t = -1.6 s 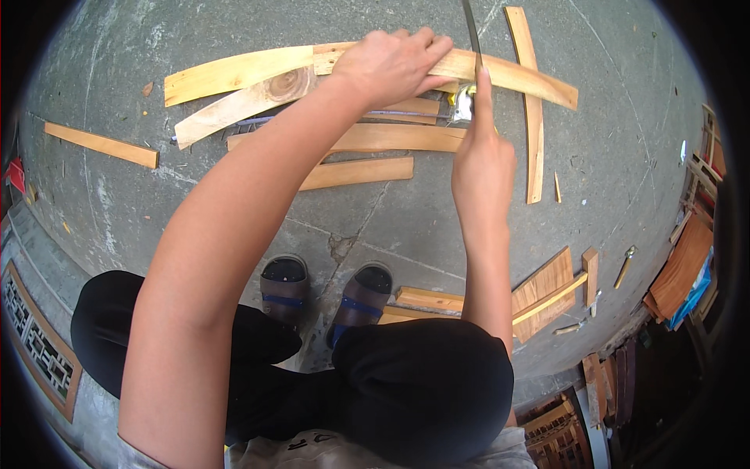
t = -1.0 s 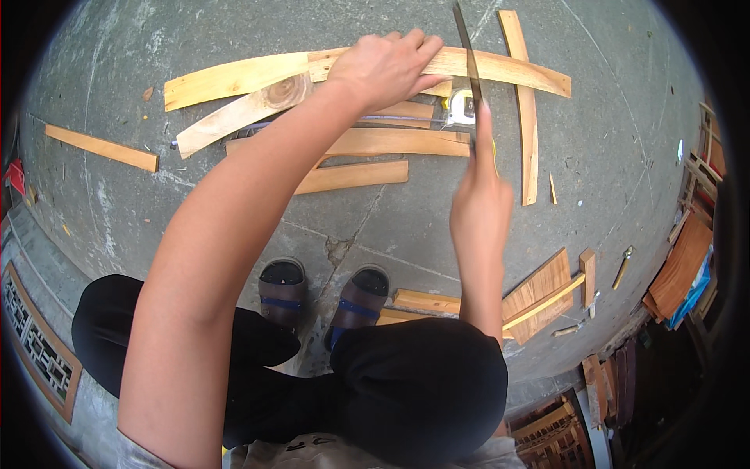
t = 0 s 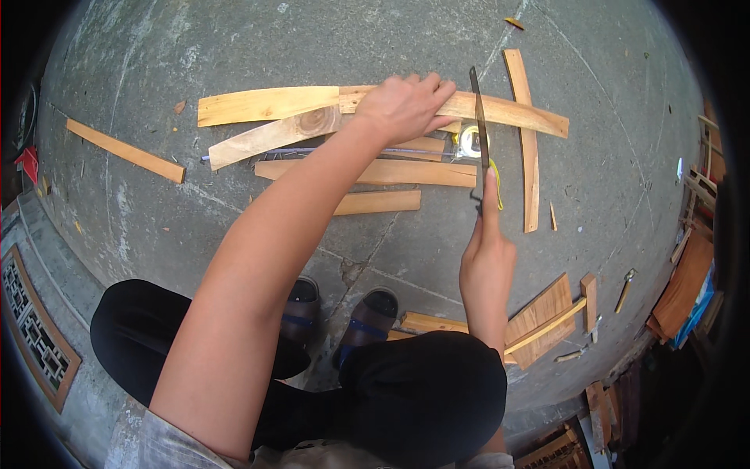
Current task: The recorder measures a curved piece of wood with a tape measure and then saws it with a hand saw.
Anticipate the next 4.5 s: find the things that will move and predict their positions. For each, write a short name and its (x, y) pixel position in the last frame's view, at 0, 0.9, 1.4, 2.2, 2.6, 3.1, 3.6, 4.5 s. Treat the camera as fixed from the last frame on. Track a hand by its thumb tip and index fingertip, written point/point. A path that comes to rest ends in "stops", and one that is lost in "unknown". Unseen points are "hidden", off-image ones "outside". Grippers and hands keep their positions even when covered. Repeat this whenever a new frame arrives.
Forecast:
hand saw with black handle: (483, 135) (470, 91) (459, 115) (468, 144) (477, 127) (485, 102) (482, 125) (483, 134)
right hand: (484, 214)/(499, 161) (469, 157)/(478, 152) (453, 181)/(458, 179) (450, 191)/(452, 190) (457, 189)/(459, 186) (465, 162)/(469, 154) (455, 184)/(457, 179) (461, 191)/(461, 186)

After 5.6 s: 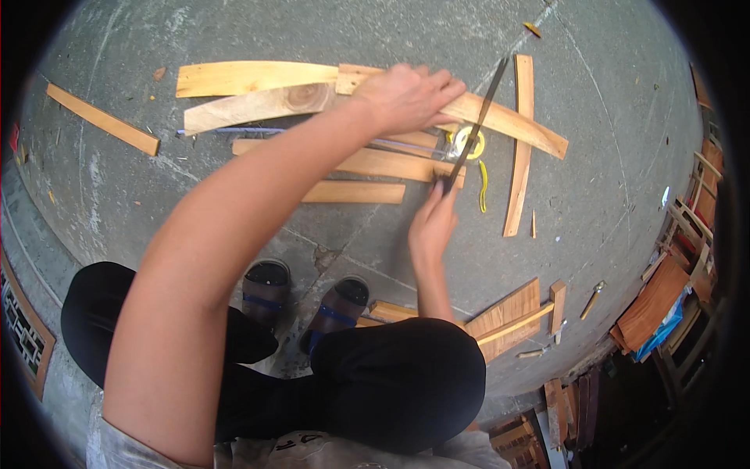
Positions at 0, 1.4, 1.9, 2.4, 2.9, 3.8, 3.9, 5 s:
hand saw with black handle: (476, 129) (482, 102) (477, 115) (479, 91) (460, 156) (476, 122) (466, 154) (483, 110)
right hand: (444, 184)/(445, 177) (455, 153)/(449, 157) (440, 179)/(439, 173) (455, 144)/(449, 146) (437, 195)/(437, 187) (447, 175)/(443, 175) (442, 193)/(438, 193) (463, 168)/(456, 177)

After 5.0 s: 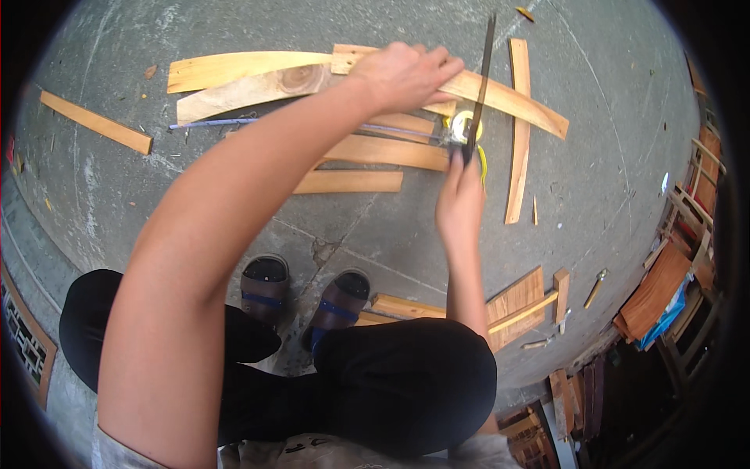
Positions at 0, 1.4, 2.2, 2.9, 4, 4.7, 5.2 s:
hand saw with black handle: (480, 96) (491, 73) (468, 121) (468, 142) (488, 87) (491, 79) (485, 146)
light wooden slat: (459, 83) (459, 85) (456, 86) (460, 91) (457, 82) (454, 86) (417, 73)
right hand: (462, 155)/(455, 165) (465, 123)/(460, 129) (438, 183)/(436, 176) (437, 187)/(435, 181) (457, 139)/(451, 138) (457, 129)/(455, 125) (441, 188)/(436, 185)

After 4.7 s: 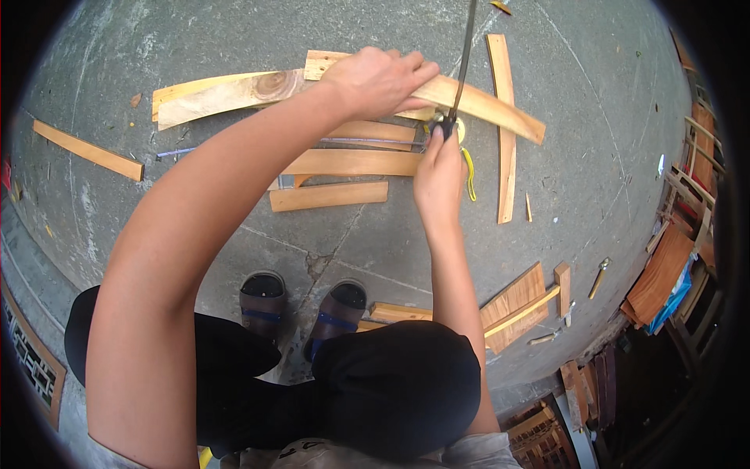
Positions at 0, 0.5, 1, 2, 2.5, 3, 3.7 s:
hand saw with black handle: (461, 80) (458, 152) (470, 173) (432, 283) stops
light wooden slat: (434, 88) (395, 79) (379, 75) (209, 133) (216, 179) (206, 215) (228, 123)
short wooden offcut: hidden hidden (491, 112) (487, 102) (386, 147) (211, 204) (243, 178)
short tan wooden slat: (329, 195) (329, 195) (329, 195) (329, 195) (329, 195) (326, 186) (355, 116)
left hand: (424, 101)/(419, 70) (427, 100)/(420, 69) (422, 100)/(416, 68) (219, 58)/(260, 83) (160, 113)/(255, 110) (235, 124)/(235, 141) (254, 146)/(260, 124)
right hand: (440, 132)/(439, 128) (428, 193)/(424, 190) (441, 234)/(434, 235) (490, 123)/(490, 88) (379, 166)/(414, 108) (341, 210)/(340, 178) (369, 139)/(384, 112)

